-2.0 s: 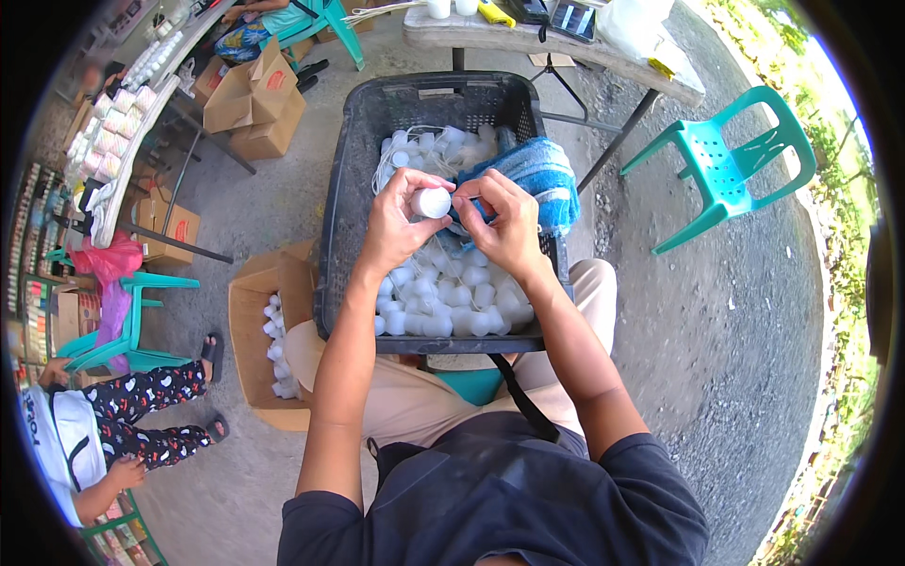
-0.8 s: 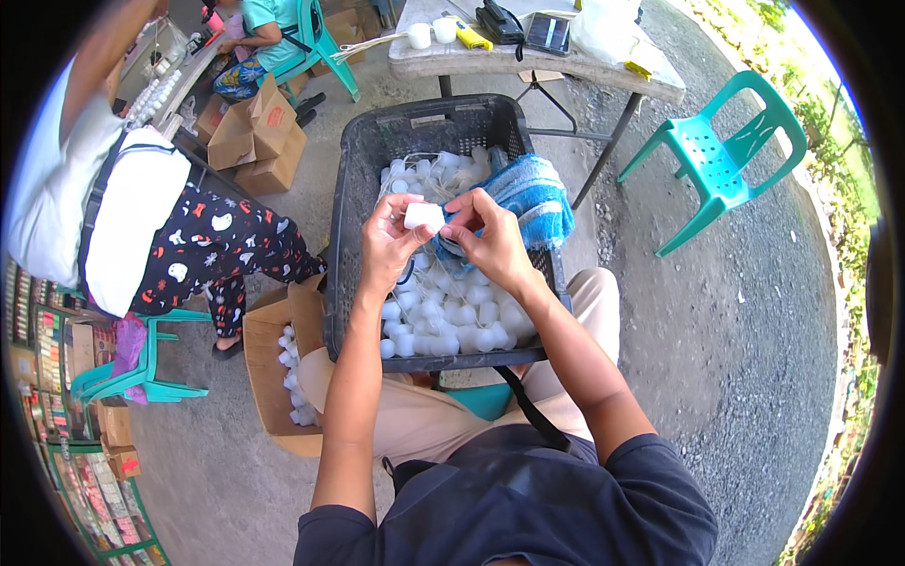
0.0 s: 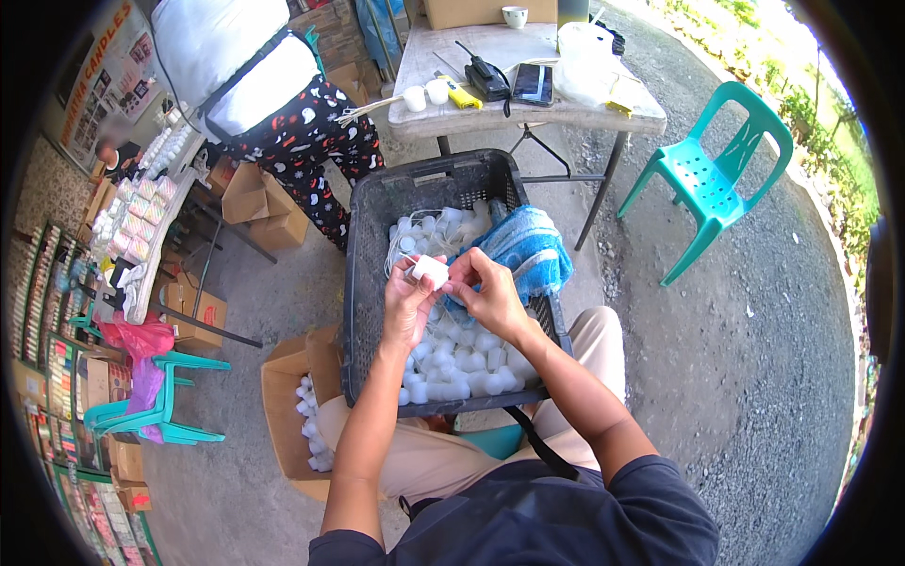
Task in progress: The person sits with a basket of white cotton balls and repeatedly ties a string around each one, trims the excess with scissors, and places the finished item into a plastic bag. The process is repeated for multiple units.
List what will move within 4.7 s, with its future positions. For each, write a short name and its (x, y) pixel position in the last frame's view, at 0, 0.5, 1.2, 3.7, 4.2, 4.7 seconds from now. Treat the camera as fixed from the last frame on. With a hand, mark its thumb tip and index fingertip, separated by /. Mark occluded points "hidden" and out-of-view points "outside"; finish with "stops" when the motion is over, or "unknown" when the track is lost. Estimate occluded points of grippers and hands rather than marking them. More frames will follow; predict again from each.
small white candle: (430, 272) (440, 298) (440, 304) (412, 277) (353, 282) (366, 339)
blue-handled scissors: hidden hidden hidden hidden (402, 324) (419, 313)
left hand: (428, 274)/(420, 254) (441, 282)/(452, 284) (442, 277)/(446, 284) (404, 264)/(406, 247) (335, 280)/(360, 260) (373, 342)/(372, 325)
right hand: (449, 283)/(456, 274) (461, 281)/(461, 276) (456, 285)/(457, 279) (437, 293)/(441, 300) (408, 290)/(413, 304) (415, 305)/(429, 287)

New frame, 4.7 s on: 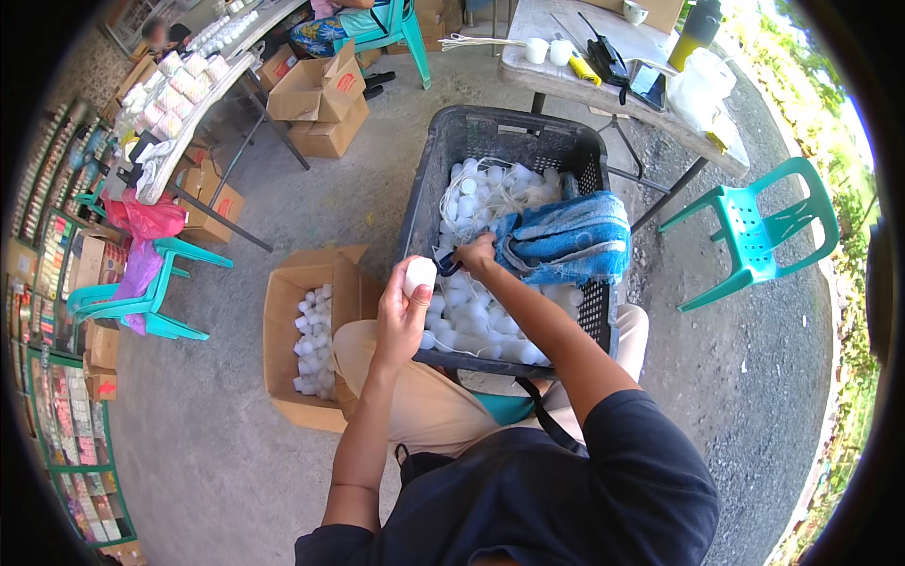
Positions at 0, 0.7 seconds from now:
small white candle: (420, 276) (462, 282)
blue-handled scissors: (452, 262) (538, 259)
left hand: (431, 281)/(428, 263) (469, 286)/(465, 275)
right hand: (452, 252)/(469, 239) (537, 257)/(529, 250)

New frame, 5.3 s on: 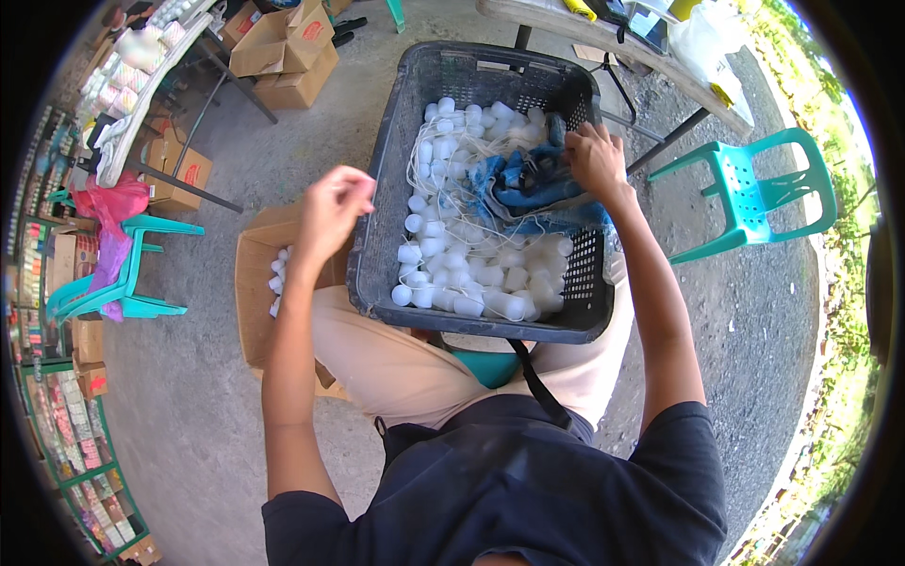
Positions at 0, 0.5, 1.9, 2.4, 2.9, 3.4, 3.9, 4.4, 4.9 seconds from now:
small white candle: hidden hidden (554, 200) (544, 199) (534, 199) (534, 174) (438, 174) hidden hidden
blue striped towel: (544, 187) (541, 185) (571, 210) (562, 198) (558, 221) (573, 211) (571, 180) (586, 177) (586, 177)
bunch of white strings: (444, 167) (444, 167) (444, 167) (444, 167) (444, 167) (444, 167) (444, 167) (487, 188) (506, 193)
left hand: (373, 195)/(370, 193) (399, 266)/(404, 247) (550, 209)/(538, 186) (568, 293)/(569, 227) (546, 225)/(532, 173) (566, 202)/(533, 161) (468, 185)/(453, 186) (484, 175)/(471, 176) (442, 175)/(438, 160)
right hand: (575, 151)/(576, 145) (604, 202)/(583, 211) (566, 167)/(550, 163) (586, 169)/(579, 153) (544, 190)/(530, 174) (549, 179)/(543, 165) (632, 144)/(637, 129) (512, 174)/(505, 167) (588, 186)/(580, 177)

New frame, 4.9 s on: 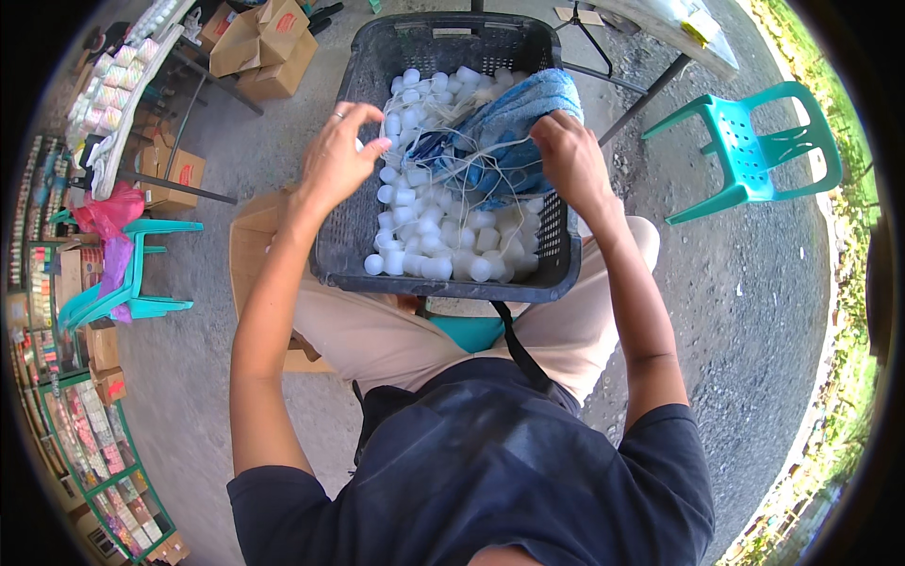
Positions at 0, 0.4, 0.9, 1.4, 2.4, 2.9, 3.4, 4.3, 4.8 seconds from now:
small white candle: hidden hidden (289, 134) hidden hidden (367, 206) (372, 206) (382, 195) (374, 193)
bunch of white strings: (460, 153) (447, 169) (427, 100) (456, 133) (458, 117) stops
left hand: (386, 143)/(382, 129) (435, 236)/(435, 229) (313, 87)/(320, 97) (393, 229)/(387, 233) (437, 214)/(438, 215) (399, 182)/(396, 195) (337, 180)/(369, 180) (357, 187)/(377, 167) (357, 192)/(367, 168)
right hand: (542, 136)/(533, 127) (471, 247)/(469, 239) (560, 10)/(553, 12) (485, 159)/(454, 129) (453, 146)/(454, 141) (423, 215)/(420, 189) (429, 222)/(436, 219) (447, 215)/(452, 210) (436, 215)/(427, 194)

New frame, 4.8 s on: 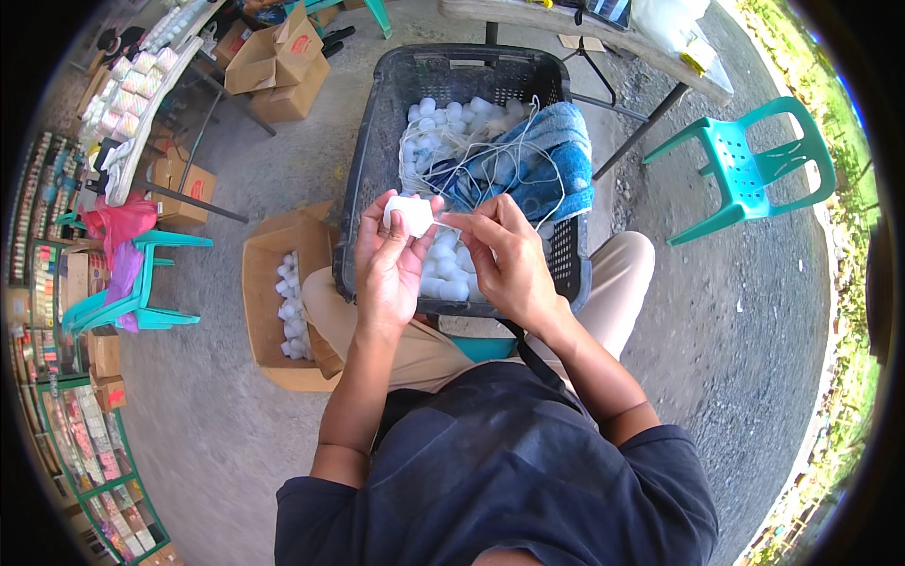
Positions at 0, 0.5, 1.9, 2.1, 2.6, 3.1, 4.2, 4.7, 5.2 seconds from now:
small white candle: (409, 215) (445, 255) (449, 267) (444, 266) (458, 270) (460, 275) (439, 238) (357, 212) (337, 218)
left hand: (394, 213)/(402, 192) (452, 259)/(447, 228) (471, 240)/(466, 238) (469, 236)/(464, 236) (469, 233)/(460, 233) (470, 230)/(462, 233) (412, 214)/(430, 212) (334, 226)/(355, 195) (313, 229)/(347, 197)
right hand: (465, 238)/(459, 219) (469, 234)/(444, 219) (473, 231)/(477, 232) (475, 229)/(477, 229) (478, 243)/(478, 242) (485, 245)/(491, 241) (465, 259)/(475, 243) (408, 263)/(417, 256) (503, 148)/(486, 138)

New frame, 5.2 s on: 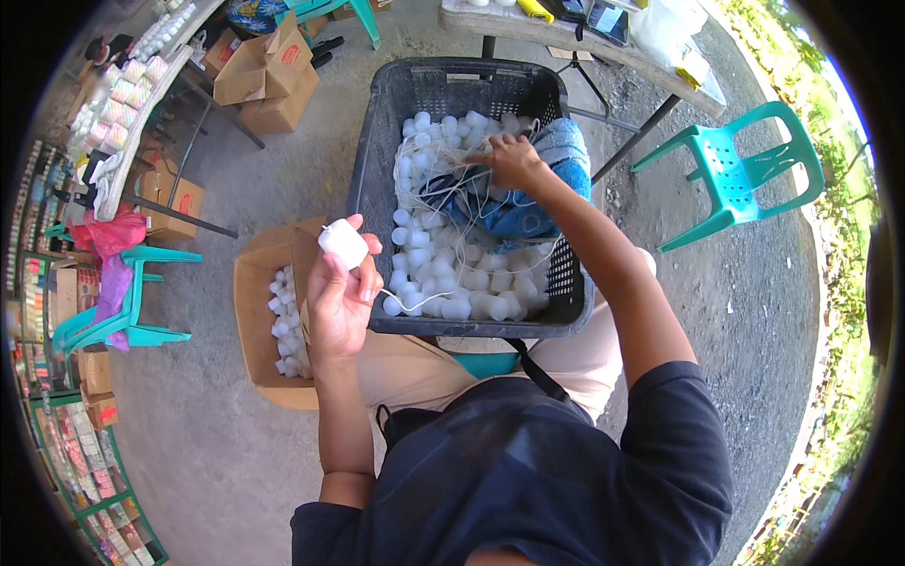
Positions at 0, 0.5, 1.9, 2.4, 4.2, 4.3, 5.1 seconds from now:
small white candle: (342, 243) (279, 200) (396, 196) (446, 242) (417, 249) (403, 241) (359, 244)
blue-handled scissors: (441, 190) hidden hidden (599, 171) (532, 257) (523, 261) (469, 274)
bunch of white strings: (478, 173) (606, 102) (454, 119) stops
left hand: (319, 256)/(352, 221) (261, 217)/(288, 160) (396, 206)/(396, 180) (456, 252)/(454, 223) (421, 264)/(435, 243) (408, 255)/(428, 234) (326, 258)/(358, 244)
right hand: (499, 164)/(482, 155) (775, 45)/(768, 24) (529, 176)/(519, 162) (532, 212)/(537, 139) (499, 288)/(491, 232) (499, 295)/(488, 247) (463, 276)/(460, 266)

